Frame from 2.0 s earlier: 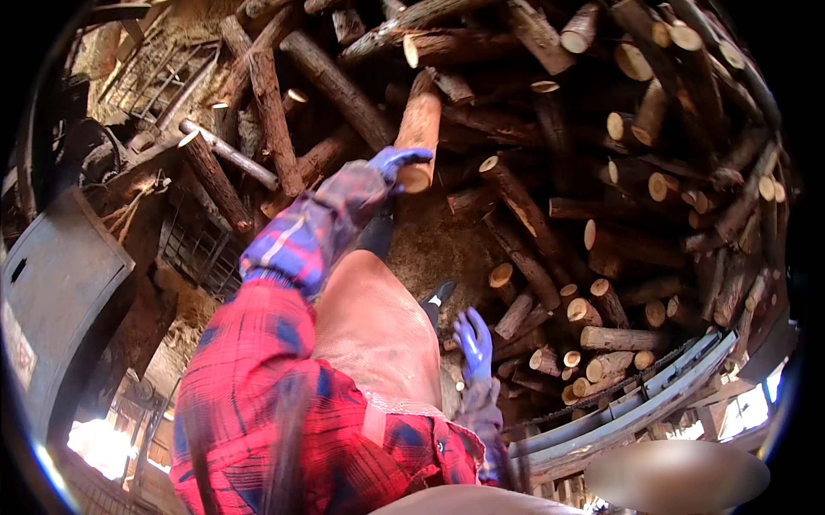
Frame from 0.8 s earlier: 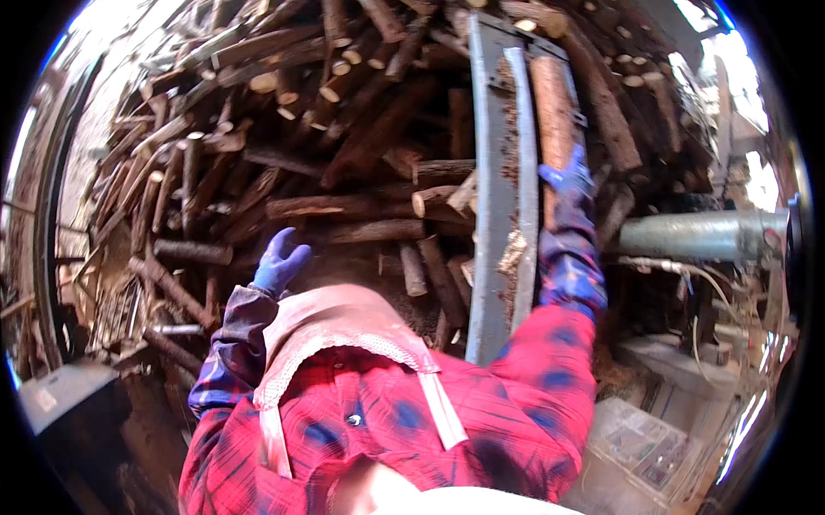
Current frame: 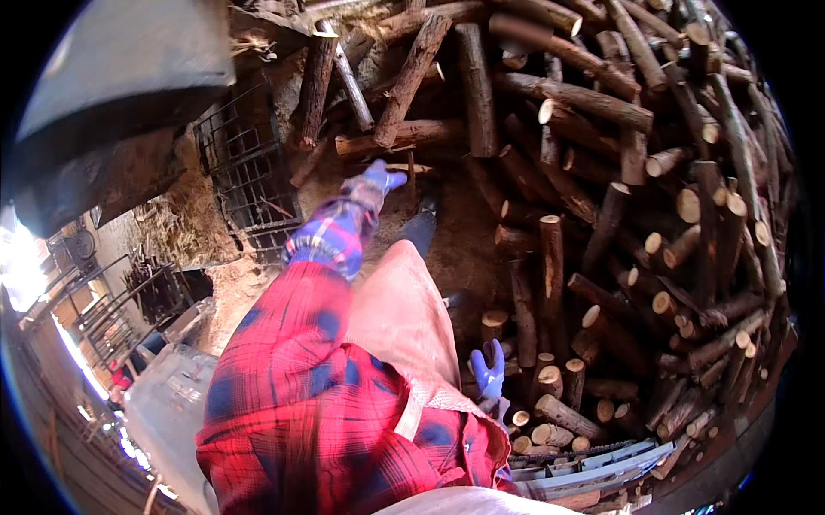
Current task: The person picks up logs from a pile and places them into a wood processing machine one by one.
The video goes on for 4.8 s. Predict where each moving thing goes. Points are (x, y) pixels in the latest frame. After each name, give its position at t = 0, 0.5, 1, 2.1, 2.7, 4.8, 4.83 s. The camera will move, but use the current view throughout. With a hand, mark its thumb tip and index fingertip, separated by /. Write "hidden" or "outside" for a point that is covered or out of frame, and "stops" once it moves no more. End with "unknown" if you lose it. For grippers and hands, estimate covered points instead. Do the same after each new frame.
rough reddish-brown log: (410, 80) (413, 60) (504, 179) (582, 500) (560, 504) hidden hidden
slender pale gray log: (346, 75) (346, 75) (346, 75) (346, 75) (346, 75) (495, 228) (514, 246)
smooth tan-brown log: hidden hidden hidden hidden hidden (448, 231) (468, 252)
left hand: (404, 180)/(386, 167) (423, 80)/(389, 59) (458, 192)/(471, 168) (540, 460)/(569, 449) (378, 299)/(372, 286) (455, 233)/(459, 244) (472, 250)/(476, 260)
right hand: (475, 353)/(494, 339) (474, 338)/(482, 338) (510, 268)/(553, 241) (560, 492)/(567, 502) (578, 445)/(593, 446) (470, 311)/(483, 271) (481, 316)/(500, 281)

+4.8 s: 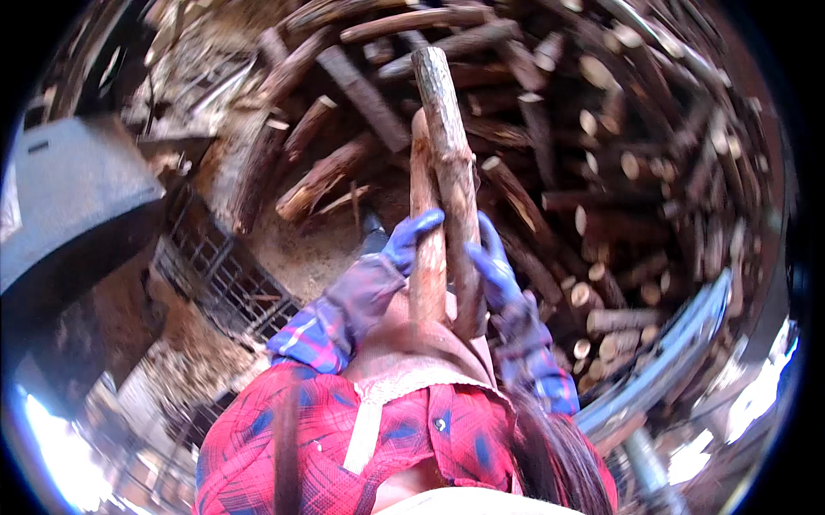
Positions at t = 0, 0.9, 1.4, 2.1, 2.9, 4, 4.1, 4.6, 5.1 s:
slender pale gray log: (454, 180) (670, 407) (646, 408) (648, 453) hidden hidden hidden hidden hidden
smooth tan-brown log: (427, 219) (655, 375) (683, 460) (647, 423) (693, 357) hidden hidden hidden hidden
long reddish log with flaky bark: (415, 22) (415, 22) (415, 22) (415, 22) (415, 22) (415, 22) (431, 16) (448, 1) (612, 189)
left hand: (429, 214)/(439, 222) (651, 389)/(641, 376) (679, 474)/(687, 458) (636, 425)/(645, 423) (469, 286)/(458, 265) (457, 44)/(441, 24) (459, 27)/(450, 2) (455, 8)/outside (558, 209)/(567, 189)
right hand: (465, 259)/(468, 224) (658, 406)/(665, 409) (617, 421)/(628, 424) (614, 457)/(638, 439) (681, 358)/(685, 365) (537, 305)/(552, 298) (515, 315)/(529, 308) (521, 258)/(526, 255) (607, 197)/(579, 185)

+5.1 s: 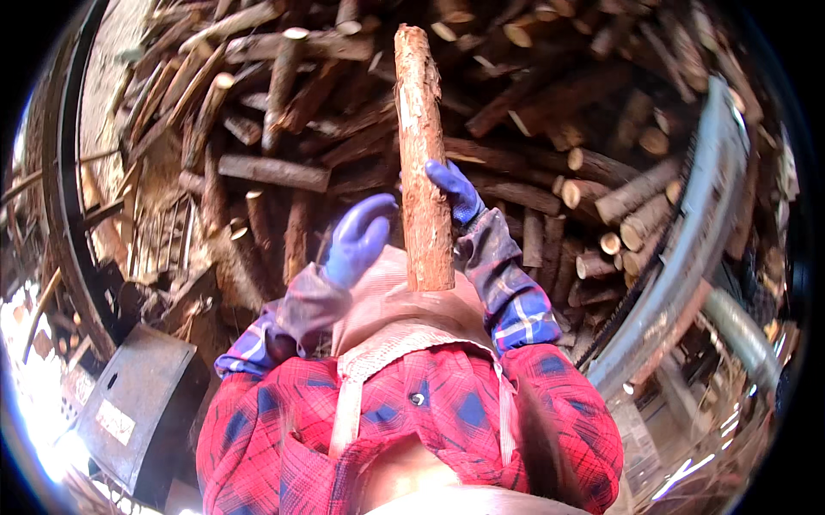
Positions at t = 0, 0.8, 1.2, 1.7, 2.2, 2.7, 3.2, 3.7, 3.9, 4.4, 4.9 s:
long reddish log with flaky bark: (423, 157) (753, 359) (729, 339) (685, 377) (685, 377) (685, 377) (685, 377) (685, 377) hidden hidden hidden
gray-brown barked log: (281, 88) (281, 88) (281, 88) (281, 88) (283, 57) (288, 83) (480, 192) (756, 279) (727, 229) (663, 355) (663, 355)
left hand: (388, 219)/(387, 192) (672, 311)/(674, 272) (397, 277)/(384, 277) (345, 197)/(340, 203) (305, 66)/(283, 56) (296, 92)/(295, 69) (475, 275)/(502, 248) (544, 292)/(550, 257) (532, 284)/(530, 251) (480, 254)/(463, 227) (351, 67)/(353, 80)
right hand: (429, 165)/(408, 166) (737, 276)/(752, 274) (699, 270)/(718, 266) (552, 253)/(565, 236) (468, 298)/(476, 290) (440, 221)/(443, 214) (500, 213)/(481, 196) (745, 273)/(769, 274) (703, 256)/(733, 250) (687, 273)/(710, 280) (495, 318)/(511, 310)

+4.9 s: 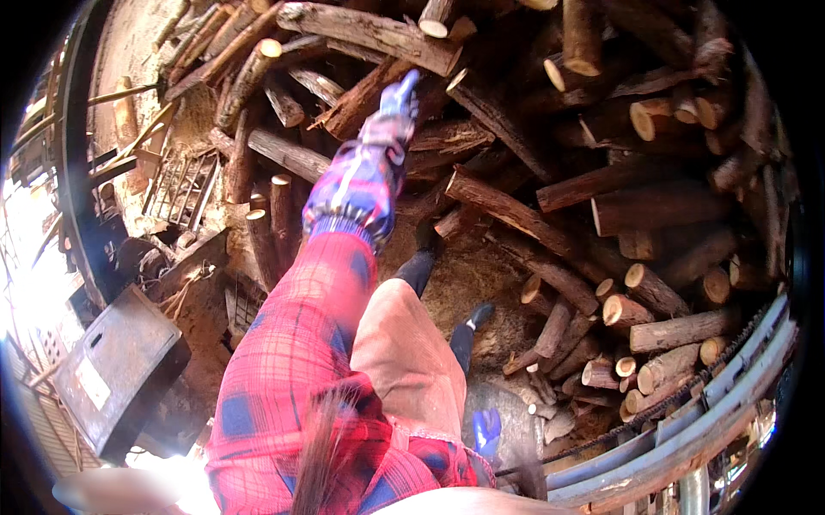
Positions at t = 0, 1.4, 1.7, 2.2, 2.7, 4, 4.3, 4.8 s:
long thick brown log: (371, 35) (579, 357) (667, 444) (727, 439) (616, 492) stops
thick orange-red log: (363, 100) (363, 100) (363, 100) (363, 100) (363, 100) (393, 130) (453, 287) (701, 501)
left hand: (411, 82)/(409, 98) (581, 378)/(592, 353) (696, 464)/(699, 443) (619, 413)/(627, 378) (373, 305)/(372, 295) (385, 154)/(405, 146) (439, 309)/(453, 301) (641, 508)/(687, 479)
right hand: (480, 414)/(499, 406) (581, 436)/(622, 369) (615, 487)/(655, 447) (703, 442)/(726, 441) (684, 443)/(702, 452) (484, 321)/(487, 308) (463, 343)/(435, 320) (666, 489)/(694, 461)

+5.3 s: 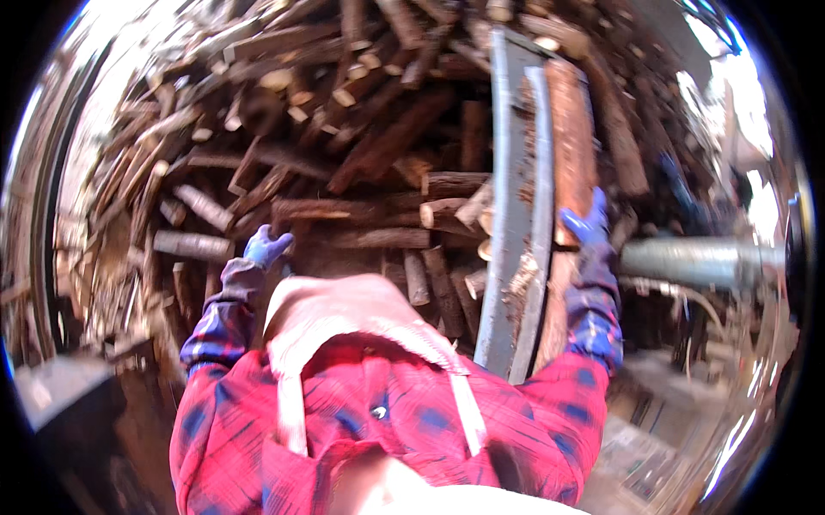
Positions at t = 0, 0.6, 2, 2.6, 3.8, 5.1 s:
thick orange-red log: (571, 148) (567, 272) (567, 272) (567, 272) hidden hidden
dark brown furrowed log: (302, 160) (302, 160) (339, 177) (610, 128) (540, 209) hidden
long brown log with stripped patch: (338, 210) (338, 210) hidden hidden (340, 213) (563, 123)
left hand: (294, 236)/(281, 228) (279, 204)/(268, 201) (337, 181)/(344, 184) (518, 181)/(503, 150) (335, 213)/(335, 203) (568, 114)/(552, 91)
right hand: (566, 219)/(594, 199) (518, 206)/(541, 180) (443, 199)/(487, 170) (591, 162)/(628, 147) (514, 224)/(547, 199) (564, 129)/(585, 118)

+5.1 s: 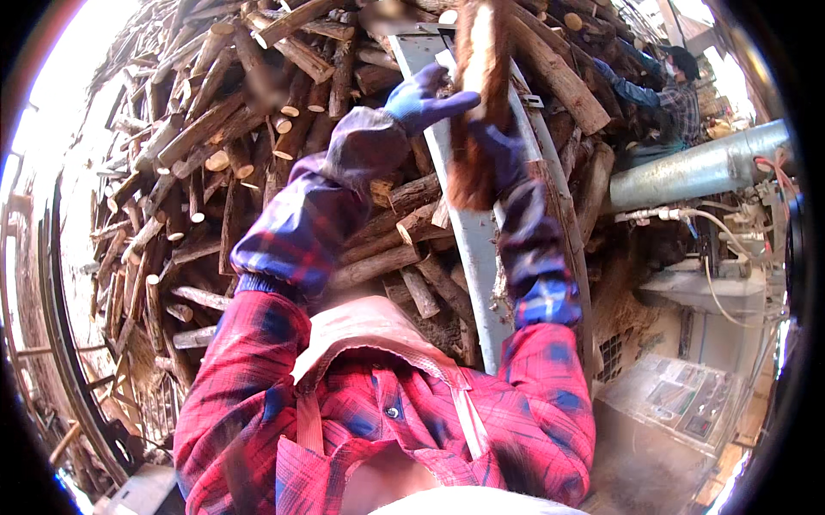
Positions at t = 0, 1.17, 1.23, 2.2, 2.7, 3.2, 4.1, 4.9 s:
long brown log with stripped patch: (477, 103) (552, 145) (552, 145) (552, 145) (552, 145) (552, 145) (552, 145) hidden
thick reddish-brown log: (226, 230) (226, 230) (226, 230) (226, 230) (283, 235) (287, 260) (537, 130) (453, 207)
left hand: (469, 101)/(448, 77) (257, 272)/(250, 276) (250, 263)/(240, 265) (265, 257)/(270, 258) (296, 314)/(300, 316) (291, 290)/(296, 289) (385, 185)/(367, 163) (267, 331)/(268, 337)
right hand: (476, 113)/(498, 85) (479, 175)/(495, 142) (476, 180)/(489, 147) (373, 212)/(375, 192) (308, 252)/(306, 221) (296, 268)/(301, 254) (530, 142)/(565, 101) (312, 284)/(313, 261)

